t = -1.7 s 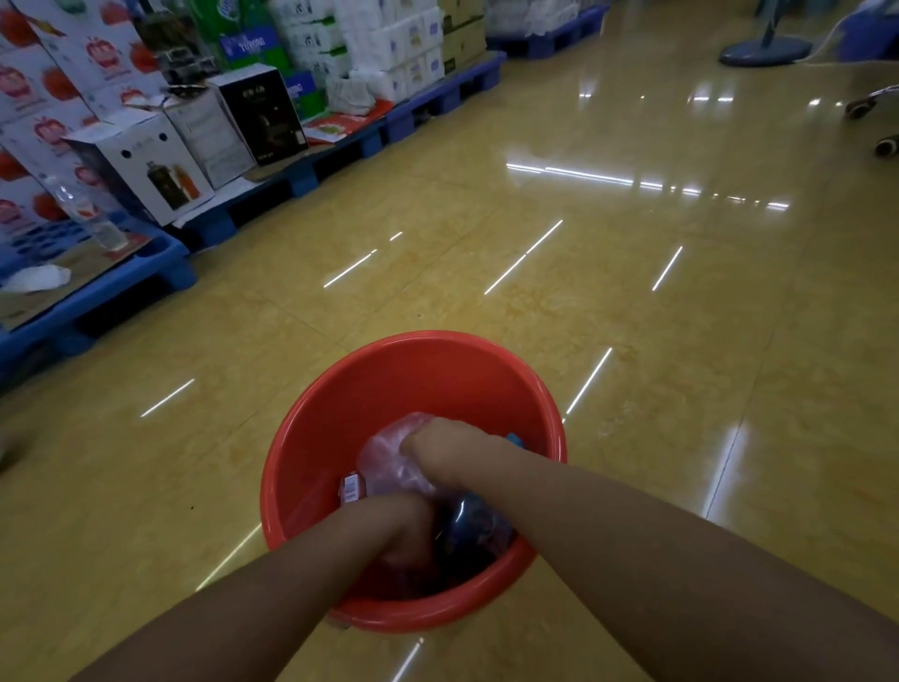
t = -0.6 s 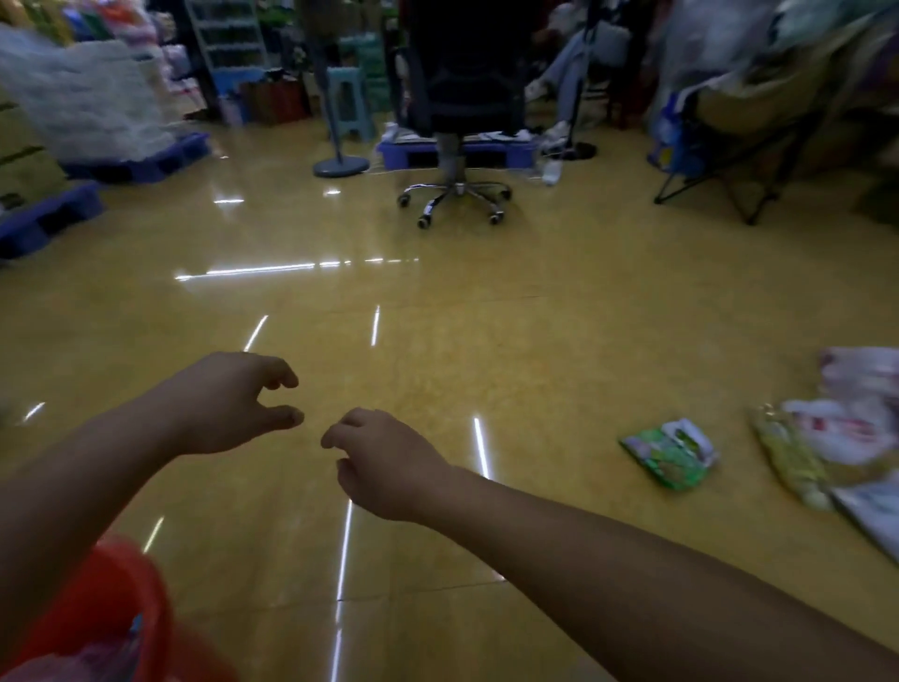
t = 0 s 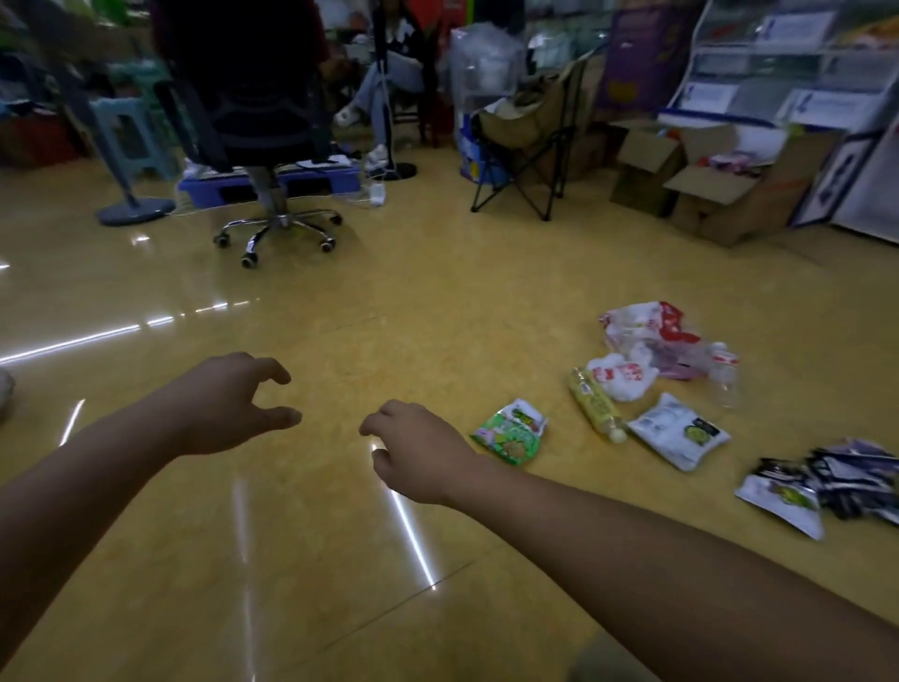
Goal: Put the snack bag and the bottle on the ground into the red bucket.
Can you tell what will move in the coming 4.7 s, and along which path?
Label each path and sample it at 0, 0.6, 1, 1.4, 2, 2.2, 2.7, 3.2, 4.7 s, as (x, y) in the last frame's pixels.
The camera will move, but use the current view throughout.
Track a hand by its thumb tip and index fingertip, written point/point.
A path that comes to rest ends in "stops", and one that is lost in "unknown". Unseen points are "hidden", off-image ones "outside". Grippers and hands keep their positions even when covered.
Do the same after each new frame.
green and white snack bag: (511, 432) (511, 432) (511, 432) (511, 432) (511, 432) (511, 432) (522, 428) (519, 427) outside
yellow-label drink bottle: (596, 402) (596, 402) (596, 402) (596, 402) (596, 402) (596, 402) (596, 402) (588, 389) (258, 271)
left hand: (302, 417)/(293, 378) (499, 397)/(486, 360) (542, 391)/(519, 350) (507, 395)/(492, 360) (541, 434)/(525, 392) (543, 437)/(523, 391) (534, 465)/(514, 403) (526, 456)/(508, 394) outside
right hand: (378, 446)/(364, 421) (569, 434)/(558, 406) (658, 443)/(648, 414) (636, 431)/(636, 409) (599, 430)/(594, 408) (598, 427)/(592, 408) (602, 444)/(590, 422) (596, 422)/(581, 405) (320, 228)/(249, 228)

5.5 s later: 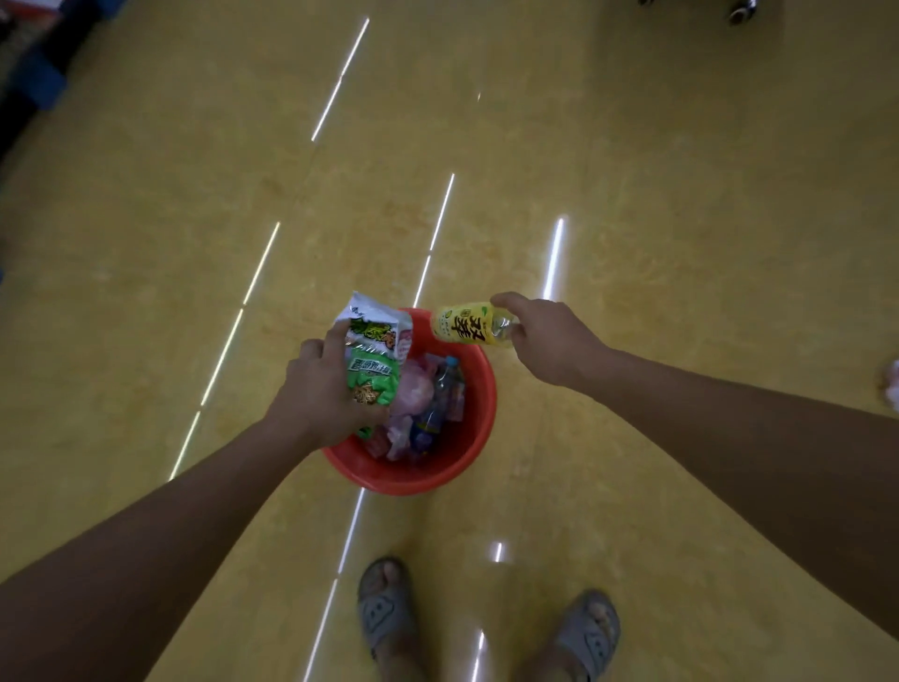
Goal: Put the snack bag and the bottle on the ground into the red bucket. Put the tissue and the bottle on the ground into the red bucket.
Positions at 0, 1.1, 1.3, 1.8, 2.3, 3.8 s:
green and white snack bag: (374, 357) (450, 435) (452, 435) (455, 428) (455, 428) hidden
yellow-label drink bottle: (471, 323) (412, 362) (425, 388) (425, 388) (425, 388) hidden
left hand: (393, 416)/(344, 318) (438, 451)/(439, 441) (440, 446)/(432, 446) (431, 426)/(408, 424) (524, 334)/(490, 315) unknown
right hand: (516, 323)/(495, 292) (442, 365)/(427, 352) (443, 378)/(435, 372) (462, 378)/(454, 363) (614, 335)/(609, 309) unknown

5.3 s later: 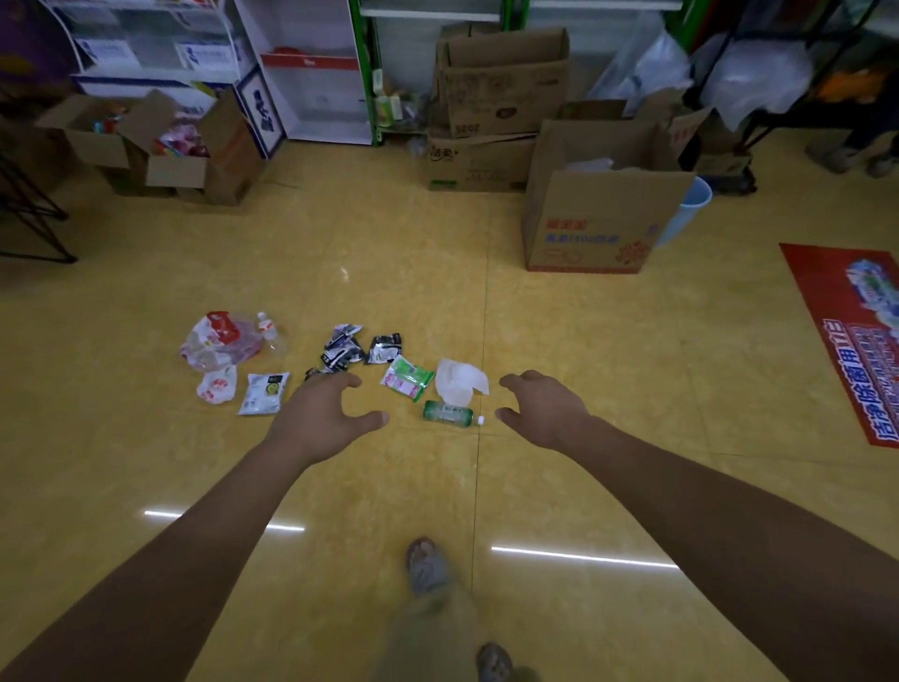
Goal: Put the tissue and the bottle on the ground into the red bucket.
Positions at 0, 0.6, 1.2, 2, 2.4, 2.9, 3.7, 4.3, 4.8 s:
green-label bottle with white cap: (451, 413) (451, 413) (451, 413) (451, 413) (451, 413) (456, 416) (419, 332) (380, 266) (267, 271)
white tissue: (459, 381) (459, 381) (459, 381) (459, 381) (459, 381) (453, 384) (425, 303) (365, 229) (259, 220)
left hand: (388, 416)/(359, 381) (395, 330)/(376, 316) (406, 350)/(391, 339) (444, 392)/(434, 381) (444, 413)/(439, 392) (444, 421)/(442, 404) (413, 346)/(396, 330) (373, 285)/(347, 264) (266, 298)/(224, 270)
right hand: (498, 410)/(503, 382) (480, 327)/(487, 312) (463, 343)/(469, 330) (463, 376)/(463, 364) (458, 385)/(452, 369) (464, 384)/(456, 378) (442, 298)/(435, 301) (389, 222)/(376, 228) (293, 226)/(275, 217)

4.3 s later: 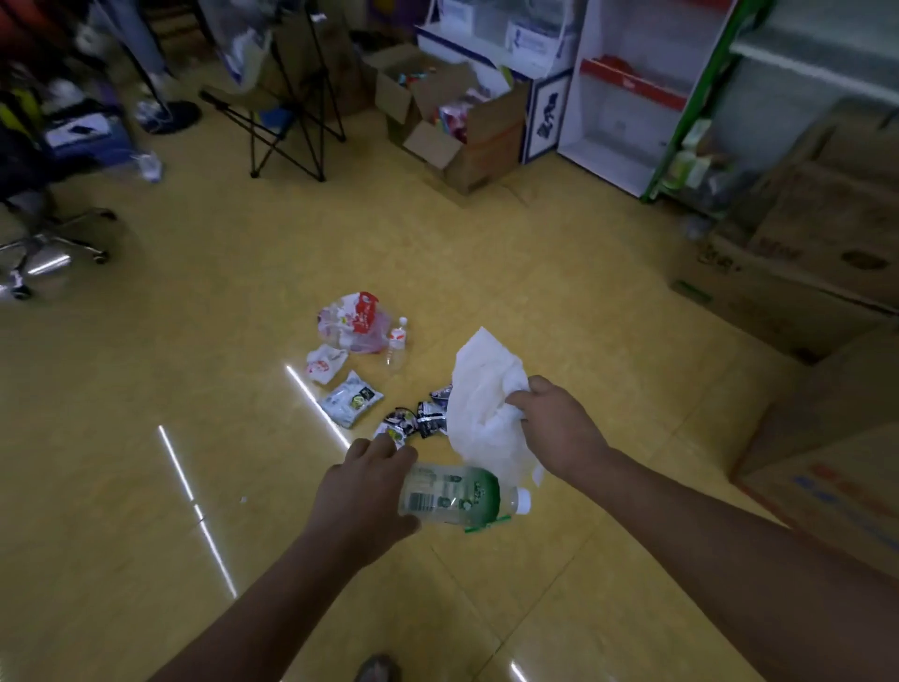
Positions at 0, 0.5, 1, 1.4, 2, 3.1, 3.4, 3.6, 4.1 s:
green-label bottle with white cap: (455, 496) (213, 483) outside outside outside outside outside outside outside
white tissue: (489, 408) (307, 361) outside outside outside outside outside outside outside
left hand: (422, 522)/(418, 453) (185, 526)/(181, 433) outside outside outside outside outside outside outside
right hand: (532, 418)/(510, 406) (350, 394)/(349, 355) outside outside outside outside outside outside outside

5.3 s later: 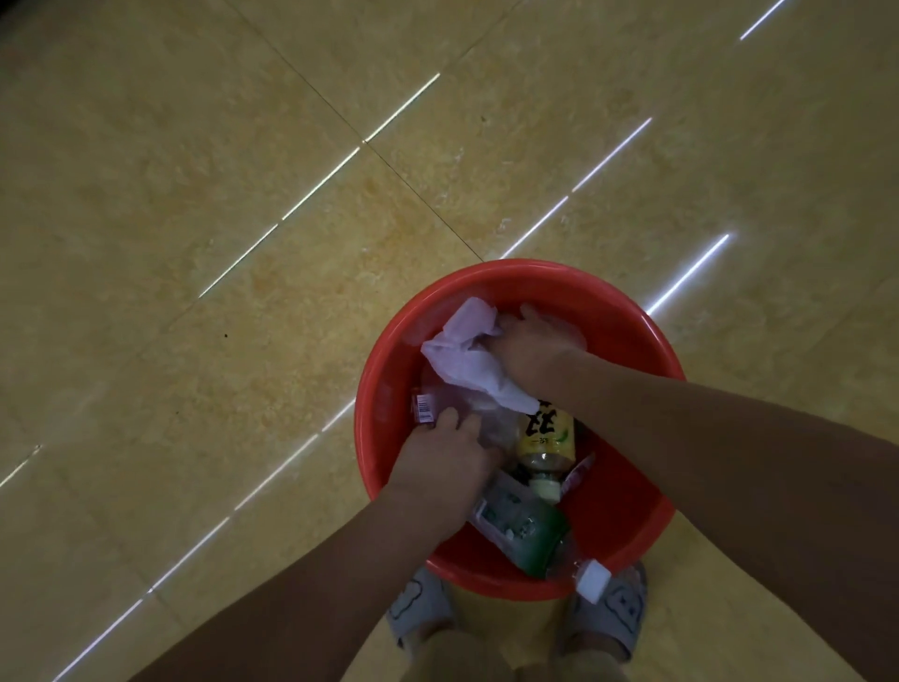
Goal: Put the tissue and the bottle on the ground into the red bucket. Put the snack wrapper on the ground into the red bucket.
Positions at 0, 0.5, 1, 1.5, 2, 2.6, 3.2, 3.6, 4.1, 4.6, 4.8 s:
green-label bottle with white cap: (523, 525) (521, 493) (562, 515) (562, 515) (562, 515) hidden hidden hidden hidden hidden hidden
white tissue: (472, 357) (488, 346) (529, 347) (529, 347) (529, 347) (529, 347) hidden hidden hidden hidden hidden
left hand: (475, 468)/(502, 439) (464, 511)/(518, 435) (515, 515)/(539, 447) unknown
right hand: (488, 366)/(482, 338) (528, 350)/(515, 333) (661, 375)/(633, 351) outside unknown

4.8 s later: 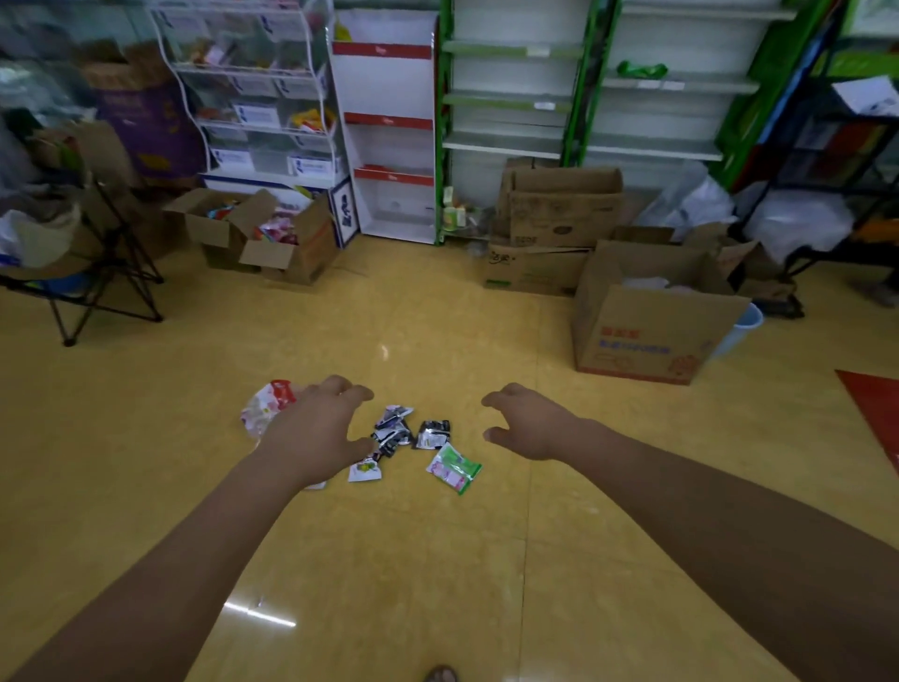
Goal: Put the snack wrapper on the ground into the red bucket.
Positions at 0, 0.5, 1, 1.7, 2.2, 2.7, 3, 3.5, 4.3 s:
left hand: (378, 440)/(374, 389) (419, 375)/(418, 337) (464, 337)/(455, 305) (468, 306)/(450, 284) (440, 290)/(420, 274) (427, 303)/(404, 290) (439, 308)/(413, 300) (448, 356)/(424, 351) (449, 443)/(424, 444)
right hand: (485, 432)/(484, 398) (500, 381)/(502, 354) (530, 335)/(527, 315) (521, 303)/(508, 290) (477, 282)/(464, 273) (455, 292)/(440, 287) (458, 293)/(443, 290) (458, 334)/(443, 331) (436, 431)/(422, 425)

